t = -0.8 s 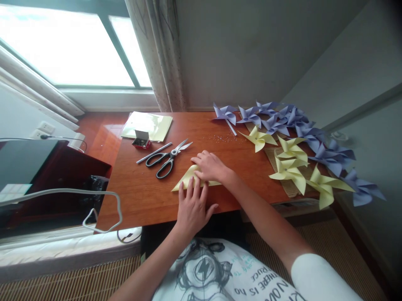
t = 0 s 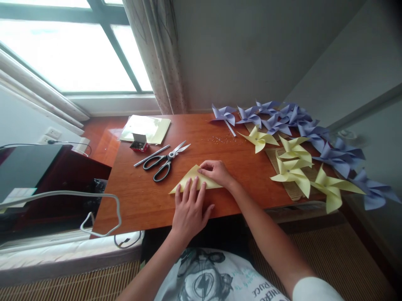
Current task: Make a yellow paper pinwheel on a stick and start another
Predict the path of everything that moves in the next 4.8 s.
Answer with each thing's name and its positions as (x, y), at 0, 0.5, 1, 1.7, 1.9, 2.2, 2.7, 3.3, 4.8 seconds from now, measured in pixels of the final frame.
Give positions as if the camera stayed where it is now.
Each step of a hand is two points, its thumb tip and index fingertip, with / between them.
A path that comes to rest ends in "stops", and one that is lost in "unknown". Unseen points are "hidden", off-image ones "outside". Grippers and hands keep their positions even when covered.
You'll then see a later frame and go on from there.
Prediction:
yellow square paper sheet: (196, 178) (201, 177) (202, 173) (201, 174) (201, 173) (201, 173) (203, 175) (204, 178) (204, 181)
left hand: (211, 204)/(205, 184) (197, 167)/(196, 166) (199, 163)/(199, 164) (199, 164)/(199, 165) (199, 164)/(199, 165) (199, 164)/(199, 165) (201, 165)/(200, 167) (203, 167)/(201, 171) (200, 170)/(200, 173)
right hand: (198, 170)/(199, 172) (201, 167)/(202, 169) (202, 159)/(203, 161) (202, 161)/(203, 163) (202, 161)/(203, 163) (202, 161)/(203, 163) (203, 163)/(205, 164) (203, 165)/(207, 166) (204, 167)/(204, 169)

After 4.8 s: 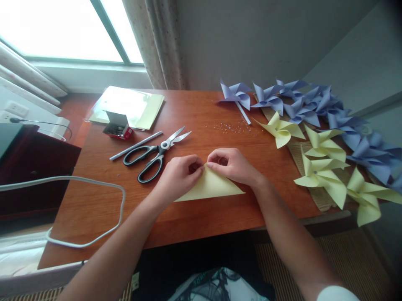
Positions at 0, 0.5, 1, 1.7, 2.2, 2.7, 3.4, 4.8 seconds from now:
yellow square paper sheet: (208, 185) (208, 184) (205, 175) (204, 177) (205, 176) (207, 178) (207, 178) (205, 184)
left hand: (204, 169)/(203, 173) (202, 170)/(201, 173) (222, 200)/(219, 184) (229, 213)/(218, 184) (240, 234)/(218, 187) (238, 242)/(229, 189) (238, 236)/(228, 189) (189, 243)/(173, 202)
right hand: (208, 165)/(208, 167) (207, 164)/(208, 167) (208, 162)/(209, 165) (207, 161)/(207, 165) (208, 162)/(207, 165) (214, 162)/(211, 163) (253, 190)/(243, 174) (222, 187)/(214, 174)

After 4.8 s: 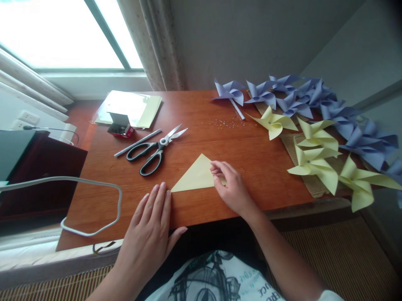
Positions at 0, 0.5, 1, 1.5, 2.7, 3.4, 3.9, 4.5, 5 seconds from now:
left hand: (187, 228)/(172, 191) (209, 221)/(199, 186) (227, 224)/(213, 183) (219, 216)/(213, 183) (183, 187)/(191, 185) (179, 187)/(190, 175) (190, 190)/(200, 178) (192, 190)/(200, 183) (196, 186)/(198, 166)
right hand: (216, 177)/(209, 166) (218, 171)/(215, 161) (216, 157)/(212, 149) (208, 162)/(204, 159) (220, 185)/(210, 174) (217, 187)/(208, 182) (208, 191)/(201, 181) (217, 210)/(209, 182) (218, 176)/(212, 166)

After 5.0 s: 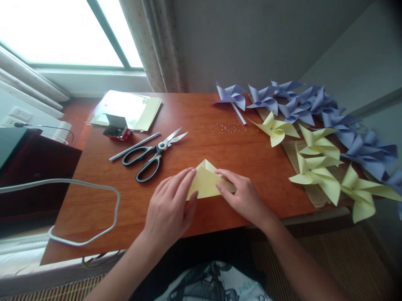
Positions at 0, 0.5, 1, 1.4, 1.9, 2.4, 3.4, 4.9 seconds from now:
left hand: (196, 195)/(199, 174) (220, 216)/(218, 188) (224, 216)/(220, 188) (204, 166)/(202, 164) (206, 167)/(203, 168) (206, 168)/(203, 170) (205, 169)/(204, 169) (224, 206)/(221, 185)
right hand: (219, 184)/(214, 173) (222, 173)/(218, 165) (209, 166)/(209, 168) (206, 164)/(208, 166) (204, 164)/(206, 166) (206, 162)/(207, 165) (207, 163)/(207, 166) (209, 160)/(207, 163)

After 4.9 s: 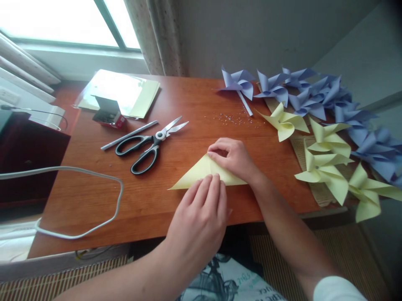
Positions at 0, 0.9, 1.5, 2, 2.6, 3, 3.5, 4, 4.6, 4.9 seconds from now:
left hand: (225, 204)/(223, 181) (239, 234)/(219, 184) (237, 233)/(220, 185) (236, 230)/(222, 185) (235, 229)/(222, 185) (235, 231)/(231, 186) (238, 229)/(230, 185) (234, 227)/(231, 185) (201, 234)/(187, 190) (185, 239)/(166, 191)
right hand: (210, 153)/(208, 157) (209, 153)/(208, 157) (208, 153)/(208, 157) (211, 153)/(209, 154) (209, 155)/(209, 154) (209, 156)/(209, 155) (235, 184)/(229, 167) (235, 183)/(225, 172) (220, 181)/(216, 168) (219, 180)/(216, 170)

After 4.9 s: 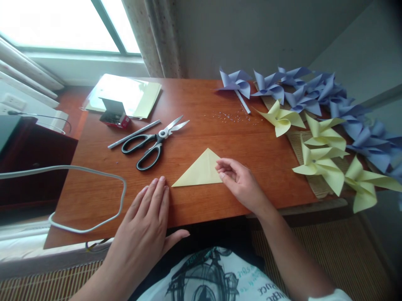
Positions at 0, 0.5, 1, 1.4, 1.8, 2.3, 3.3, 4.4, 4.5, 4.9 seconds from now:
yellow square paper sheet: (205, 170) (209, 167) (209, 168) (214, 174) (220, 161) (225, 149) (221, 151) (217, 170) (217, 169) (222, 167)
left hand: (189, 229)/(171, 184) (206, 211)/(204, 182) (205, 202)/(203, 180) (203, 185)/(207, 174) (192, 167)/(190, 157) (219, 162)/(213, 154) (211, 152)/(208, 155) (217, 163)/(214, 161) stops
right hand: (220, 174)/(217, 164) (223, 157)/(219, 150) (218, 161)/(214, 152) (218, 162)/(215, 152) (229, 147)/(230, 146) (241, 147)/(242, 146) (241, 159)/(241, 142) (222, 159)/(217, 156) (221, 160)/(217, 157) (226, 154)/(225, 156)

